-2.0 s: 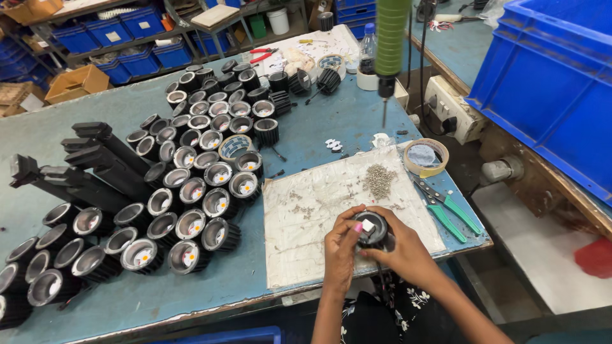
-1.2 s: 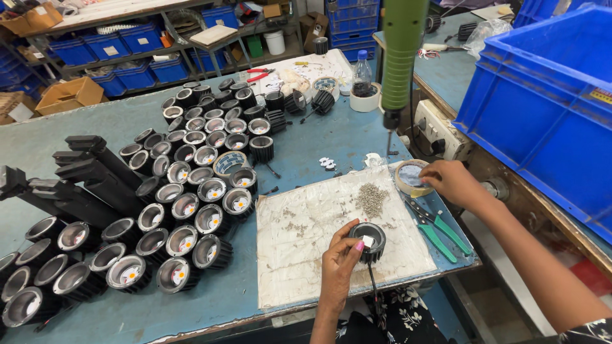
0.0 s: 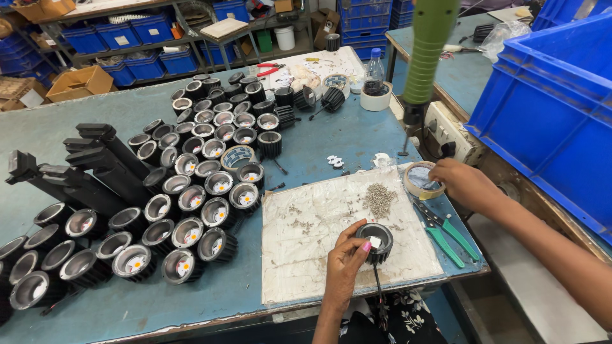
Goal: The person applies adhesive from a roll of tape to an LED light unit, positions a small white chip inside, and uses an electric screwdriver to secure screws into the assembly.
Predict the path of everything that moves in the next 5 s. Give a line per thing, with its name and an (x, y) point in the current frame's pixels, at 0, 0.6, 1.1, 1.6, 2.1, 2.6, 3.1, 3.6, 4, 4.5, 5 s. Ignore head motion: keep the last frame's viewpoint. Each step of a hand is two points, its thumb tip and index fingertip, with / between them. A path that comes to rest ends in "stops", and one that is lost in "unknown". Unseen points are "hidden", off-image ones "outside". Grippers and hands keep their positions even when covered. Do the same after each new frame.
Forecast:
thin paste applicator stick: (430, 183) (434, 177) (441, 178) (433, 177) (396, 225) (386, 235) (378, 247) (386, 239) (381, 250) (380, 250) (384, 243)
right hand: (441, 180)/(432, 177) (448, 174)/(443, 175) (454, 173)/(453, 172) (448, 177)/(444, 176) (421, 220)/(413, 217) (406, 235)/(402, 231) (413, 265)/(394, 252) (409, 240)/(402, 235) (409, 259)/(402, 252) (409, 260)/(399, 254) (414, 245)/(404, 240)

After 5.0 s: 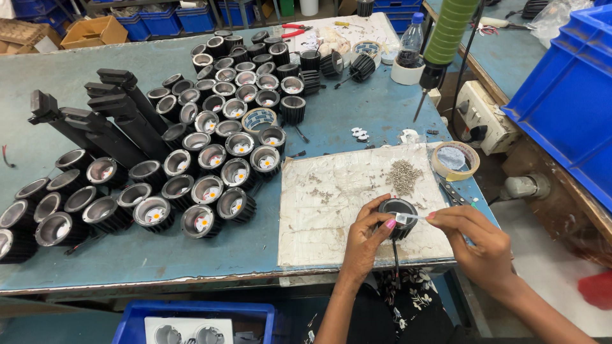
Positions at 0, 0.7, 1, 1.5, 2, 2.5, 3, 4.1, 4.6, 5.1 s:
black round LED light housing: (398, 218) (398, 217) (398, 217) (399, 217) (396, 216) (397, 215) (402, 247) stops
small white square LED chip: (401, 219) (401, 218) (401, 218) (401, 219) (398, 217) (400, 212) (402, 251) hidden hidden (405, 242)
thin paste applicator stick: (415, 217) (414, 219) (418, 213) (420, 218) (456, 175) (462, 158) (471, 164) stops
left hand: (394, 222)/(398, 220) (392, 221)/(397, 221) (394, 220)/(400, 221) (394, 221)/(399, 220) (391, 221)/(397, 221) (409, 235)/(395, 215) (412, 270)/(387, 247) (414, 274)/(396, 242) stops
right hand: (441, 223)/(432, 217) (437, 227)/(431, 221) (440, 220)/(434, 212) (444, 227)/(439, 222) (472, 176)/(466, 173) (468, 174)/(465, 166) (415, 257)/(414, 253) (409, 250)/(412, 248) (414, 249)/(415, 246) (411, 244)/(406, 235)

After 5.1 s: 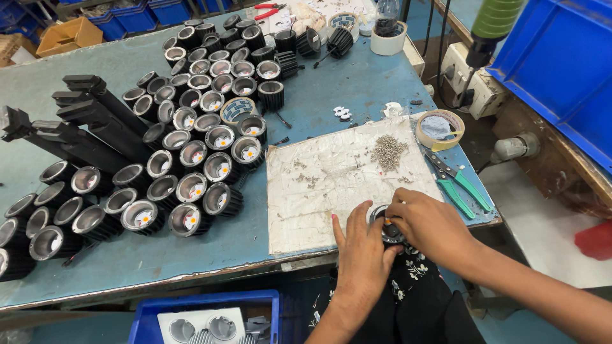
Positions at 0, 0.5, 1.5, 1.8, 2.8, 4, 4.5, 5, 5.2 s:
white plastic chip holder: (339, 111) (339, 111) (339, 111) (339, 111) (339, 111) (376, 209) hidden hidden hidden
left hand: (401, 251)/(381, 221) (398, 251)/(382, 223) (402, 252)/(383, 233) (400, 254)/(384, 235) (400, 260)/(385, 231) (396, 254)/(362, 213) (396, 252)/(363, 216) (394, 254)/(380, 225) (395, 253)/(380, 224)
right hand: (393, 223)/(388, 214) (398, 227)/(385, 216) (416, 237)/(395, 226) (416, 237)/(397, 225) (409, 240)/(385, 233) (390, 220)/(375, 197) (403, 234)/(388, 221) stops

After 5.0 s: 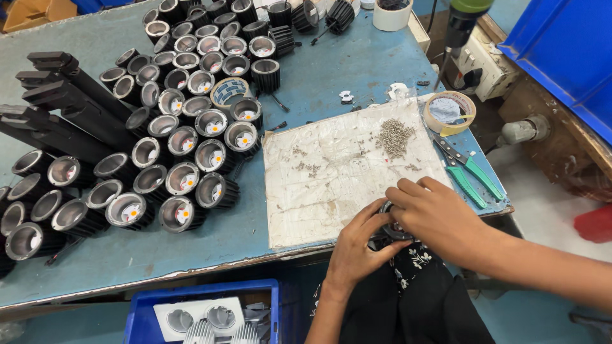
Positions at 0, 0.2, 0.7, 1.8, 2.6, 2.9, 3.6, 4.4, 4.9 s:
left hand: (407, 247)/(392, 216) (408, 245)/(392, 215) (408, 249)/(395, 219) (404, 248)/(393, 220) (402, 254)/(394, 226) (403, 252)/(394, 229) (406, 254)/(393, 214) (402, 256)/(392, 224) (402, 254)/(393, 220)
right hand: (415, 227)/(404, 219) (417, 227)/(401, 217) (406, 218)/(409, 205) (415, 185)/(419, 182) (416, 185)/(420, 183) (416, 185)/(420, 183) (433, 220)/(426, 210) (421, 248)/(404, 217) (420, 246)/(405, 217)

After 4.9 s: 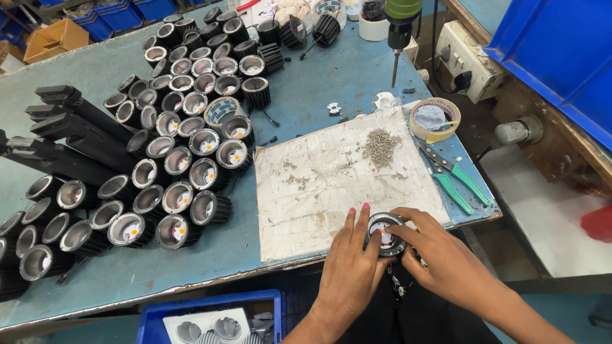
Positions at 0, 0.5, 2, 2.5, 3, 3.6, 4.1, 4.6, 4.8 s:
small silver screw: hidden hidden hidden hidden hidden (350, 161) (390, 113) (396, 92) (400, 85)
right hand: (404, 255)/(388, 227) (402, 256)/(392, 229) (407, 248)/(389, 227) (406, 248)/(388, 230) (402, 199)/(391, 188) (351, 166)/(355, 163) (396, 116)/(393, 113) (396, 92)/(404, 89) (398, 87)/(405, 86)

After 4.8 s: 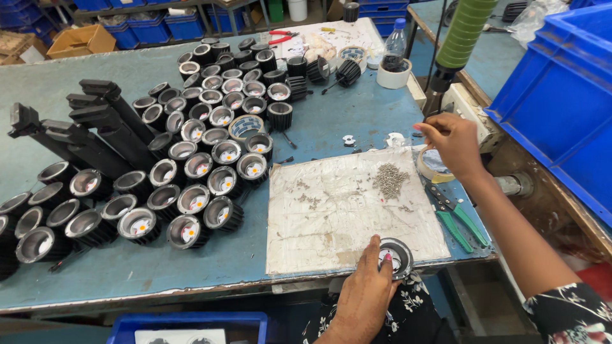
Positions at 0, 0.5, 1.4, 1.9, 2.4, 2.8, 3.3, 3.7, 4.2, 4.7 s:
green electric screwdriver: (462, 38) (462, 38) (462, 38) (462, 62) (464, 67) (456, 85) (513, 145) (499, 146) (484, 150) (469, 158)
small silver screw: (416, 126) (421, 125) (420, 145) (425, 156) (401, 180) (398, 212) (407, 237) hidden hidden hidden
right hand: (415, 127)/(420, 128) (420, 129)/(439, 127) (412, 150)/(426, 146) (458, 30)/(460, 20) (488, 31)/outside (483, 78)/(444, 57) (527, 179)/(455, 160) (507, 176)/(447, 160) (483, 180)/(437, 164) (467, 188)/(423, 172)

